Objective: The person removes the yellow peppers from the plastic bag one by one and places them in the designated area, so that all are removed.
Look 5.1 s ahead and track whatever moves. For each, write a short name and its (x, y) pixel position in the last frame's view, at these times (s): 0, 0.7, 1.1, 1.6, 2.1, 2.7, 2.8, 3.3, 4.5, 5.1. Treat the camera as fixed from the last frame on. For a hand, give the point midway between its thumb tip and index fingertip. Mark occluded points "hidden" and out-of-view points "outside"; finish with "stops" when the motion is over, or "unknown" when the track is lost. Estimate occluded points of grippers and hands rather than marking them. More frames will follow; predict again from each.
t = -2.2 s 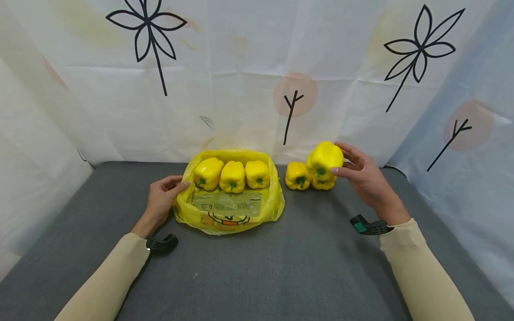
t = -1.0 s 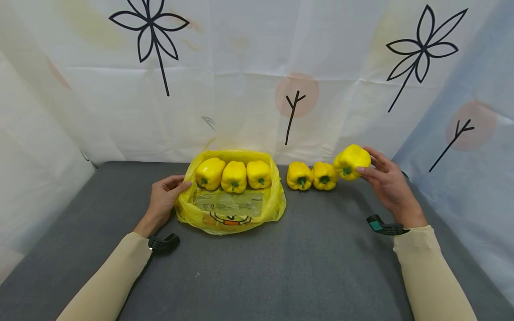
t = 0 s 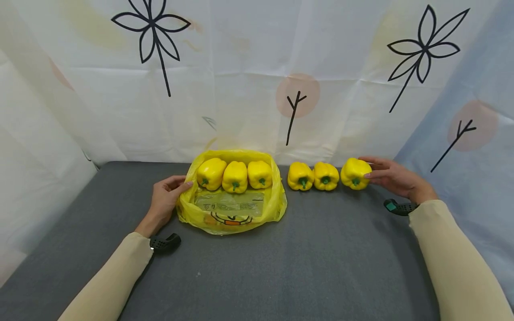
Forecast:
right hand: (362, 166) (354, 172) (355, 172) (354, 170) (354, 169) (362, 162) (364, 160) (364, 155) (322, 147) (304, 150)

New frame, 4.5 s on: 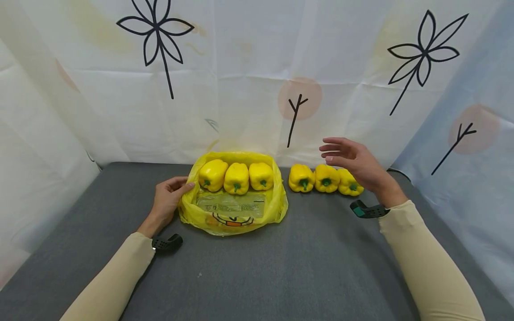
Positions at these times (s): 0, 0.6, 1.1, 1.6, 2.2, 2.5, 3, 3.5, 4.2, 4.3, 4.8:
right hand: (323, 150) (305, 152) (293, 152) (281, 153) (264, 158) (261, 160) (259, 164) (258, 168) (256, 174) stops

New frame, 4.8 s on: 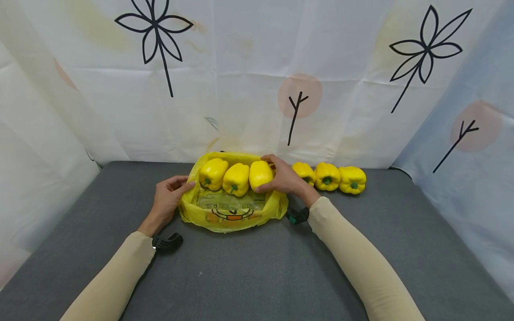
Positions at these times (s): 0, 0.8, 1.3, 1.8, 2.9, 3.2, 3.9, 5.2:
yellow bell pepper: (261, 176) (269, 166) (277, 167) (289, 171) (308, 191) (309, 194) (308, 199) (307, 204)
right hand: (257, 173) (265, 163) (274, 162) (284, 167) (305, 184) (307, 187) (306, 194) (305, 197)

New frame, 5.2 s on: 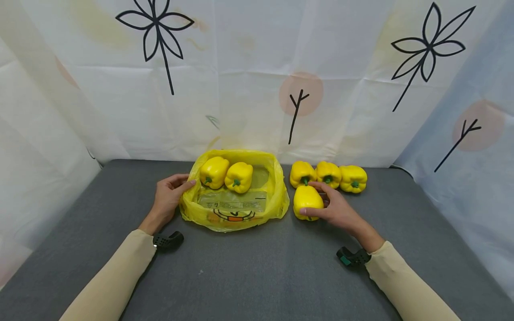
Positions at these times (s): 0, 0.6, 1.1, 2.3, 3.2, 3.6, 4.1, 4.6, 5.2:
right hand: (306, 196) (306, 195) (306, 194) (307, 192) (304, 173) (291, 167) (274, 162) (257, 156) (245, 157)

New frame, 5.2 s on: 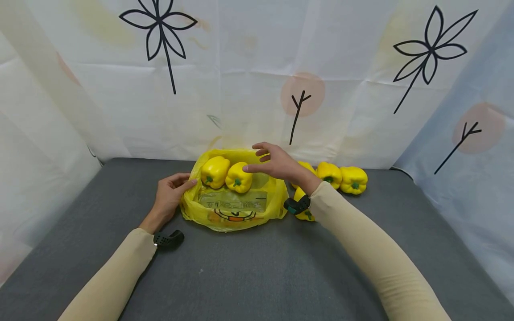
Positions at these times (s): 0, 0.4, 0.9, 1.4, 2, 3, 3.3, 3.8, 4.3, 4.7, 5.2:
yellow bell pepper: (239, 177) (239, 177) (239, 177) (238, 178) (239, 178) (239, 174) (240, 172) (247, 170) (253, 175) (268, 175) (290, 179)
right hand: (246, 157) (242, 160) (240, 164) (239, 166) (239, 171) (238, 169) (239, 166) (247, 166) (254, 171) (270, 172) (293, 176)

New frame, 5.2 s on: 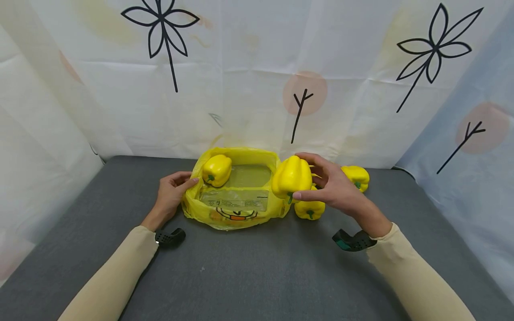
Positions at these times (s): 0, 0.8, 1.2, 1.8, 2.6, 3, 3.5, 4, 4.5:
yellow bell pepper: (292, 177) (328, 178) (337, 181) (349, 185) (344, 199) (342, 202) (340, 203) stops
right hand: (294, 175) (332, 172) (342, 175) (353, 180) (349, 193) (345, 195) (342, 197) stops

